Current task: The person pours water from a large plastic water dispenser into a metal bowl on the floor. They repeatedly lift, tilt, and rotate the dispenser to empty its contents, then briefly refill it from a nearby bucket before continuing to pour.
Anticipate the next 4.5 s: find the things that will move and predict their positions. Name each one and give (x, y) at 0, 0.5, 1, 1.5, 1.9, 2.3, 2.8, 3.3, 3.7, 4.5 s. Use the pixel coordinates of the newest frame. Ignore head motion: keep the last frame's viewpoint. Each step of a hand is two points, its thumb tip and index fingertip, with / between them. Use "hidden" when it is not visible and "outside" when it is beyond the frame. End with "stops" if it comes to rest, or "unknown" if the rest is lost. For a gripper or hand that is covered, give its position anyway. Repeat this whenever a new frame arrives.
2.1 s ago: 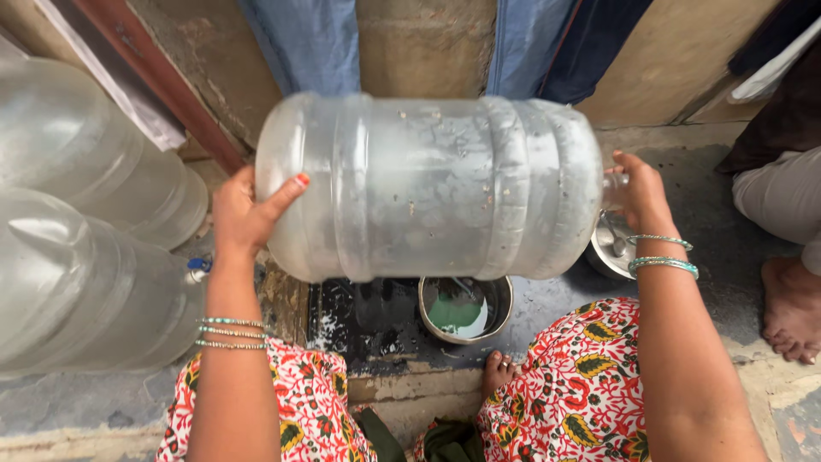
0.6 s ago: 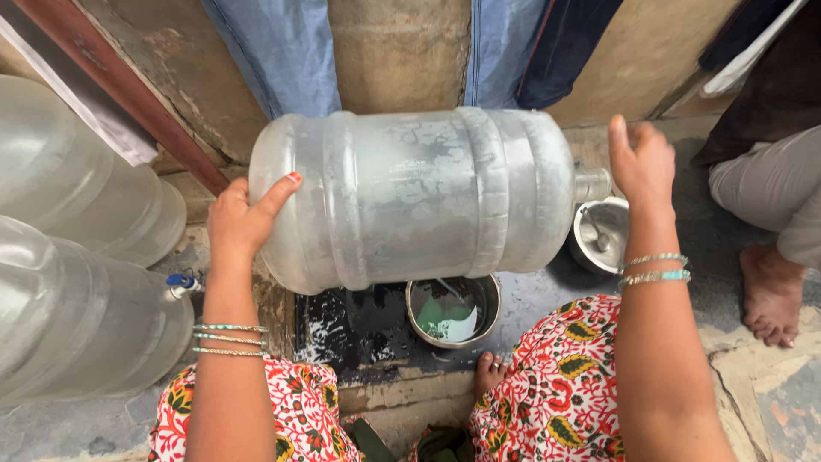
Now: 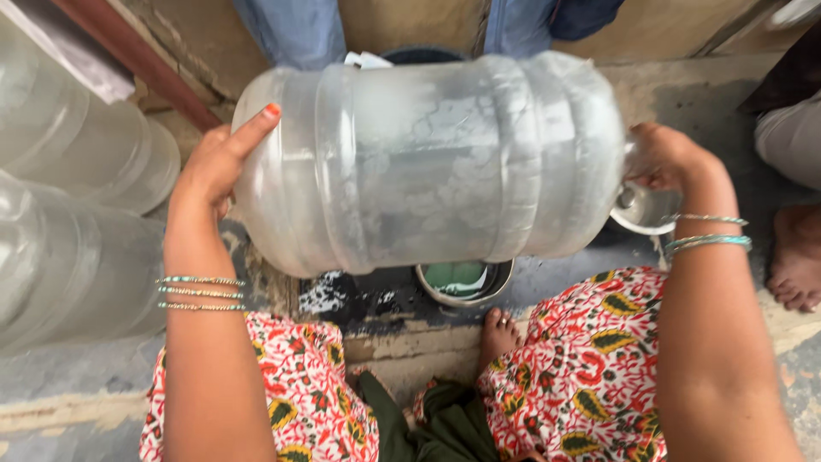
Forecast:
large clear plastic water jug: (430, 164) (418, 105) (400, 129) (387, 121) (384, 42) (384, 138) (400, 88) (414, 140) (416, 141) (401, 135)
left hand: (271, 113)/(271, 132) (239, 143)/(214, 81) (226, 127)/(220, 105) (216, 109)/(196, 85) (64, 146)/(70, 61) (220, 129)/(199, 115) (217, 126)/(179, 80) (269, 124)/(246, 122) (395, 162)/(273, 84) (537, 180)/(501, 87)
right hand: (630, 139)/(621, 139) (680, 80)/(649, 83) (633, 91)/(610, 110) (630, 76)/(608, 106) (721, 49)/(668, 60) (614, 104)/(598, 144) (663, 68)/(638, 89) (618, 108)/(603, 127) (614, 117)/(605, 130) (607, 120)/(589, 143)

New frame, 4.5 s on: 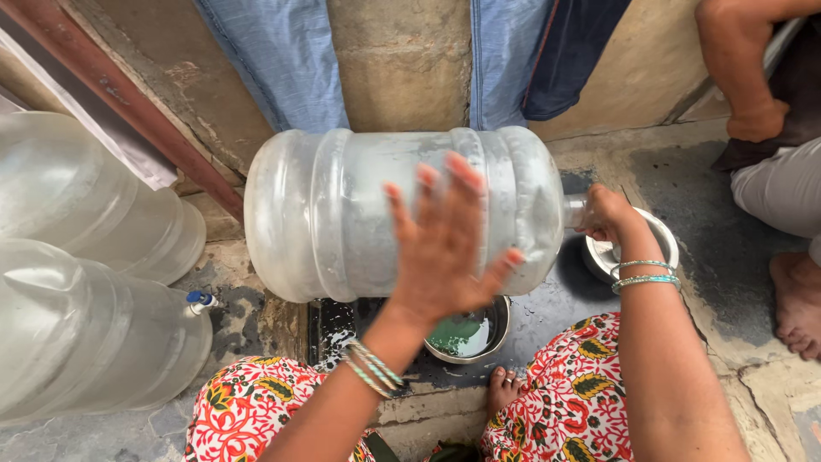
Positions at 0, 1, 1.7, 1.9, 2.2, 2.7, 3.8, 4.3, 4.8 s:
large clear plastic water jug: (404, 213) (414, 207) (420, 203) (420, 200) (414, 203) (408, 226) stops
left hand: (515, 251)/(474, 181) (417, 205)/(367, 153) (385, 217)/(329, 157) (309, 187)/(237, 150) (281, 176)/(264, 173) (253, 181)/(257, 209) (281, 197)/(269, 210) (282, 198)/(270, 211) (276, 203)/(264, 212)
right hand: (590, 190)/(577, 210) (593, 185)/(581, 208) (593, 187)/(582, 211) (597, 185)/(585, 212) (596, 186)/(582, 214) (600, 196)/(595, 226) (603, 190)/(600, 214) (604, 189)/(599, 213) (599, 191)/(592, 213)

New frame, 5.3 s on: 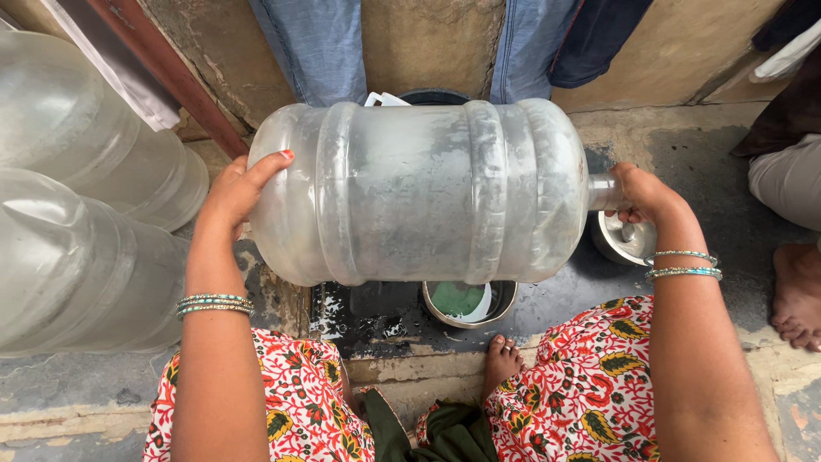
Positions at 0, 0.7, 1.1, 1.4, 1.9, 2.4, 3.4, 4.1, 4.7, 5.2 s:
large clear plastic water jug: (419, 193) (412, 209) (407, 176) (401, 190) (394, 143) (400, 147) (440, 185) (444, 182) (449, 183) (451, 181)
left hand: (284, 159)/(269, 163) (283, 165)/(271, 176) (273, 161)/(262, 140) (272, 161)/(256, 160) (260, 157)/(237, 125) (277, 158)/(260, 133) (320, 164)/(296, 156) (328, 160)/(298, 156) (335, 160)/(303, 156) (338, 159)/(304, 154)
right hand: (617, 168)/(606, 196) (606, 173)/(598, 199) (621, 145)/(608, 160) (615, 143)/(604, 164) (630, 128)/(603, 141) (636, 129)/(616, 144) (624, 160)/(620, 176) (632, 152)/(633, 174) (636, 153)/(641, 175) (637, 151)/(644, 174)

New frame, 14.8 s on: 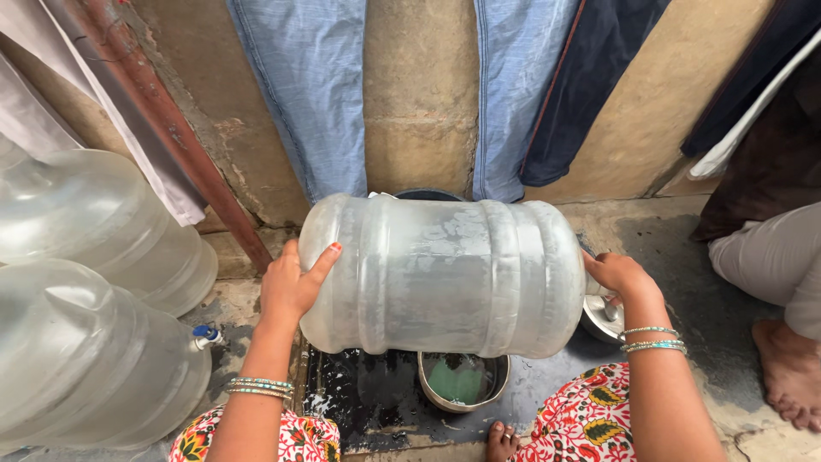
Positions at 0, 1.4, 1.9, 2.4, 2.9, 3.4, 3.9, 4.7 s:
left hand: (338, 251)/(308, 251) (339, 248)/(309, 246) (339, 247)/(309, 249) (337, 247)/(299, 231) (337, 247)/(298, 224) (336, 247)/(305, 232) stops

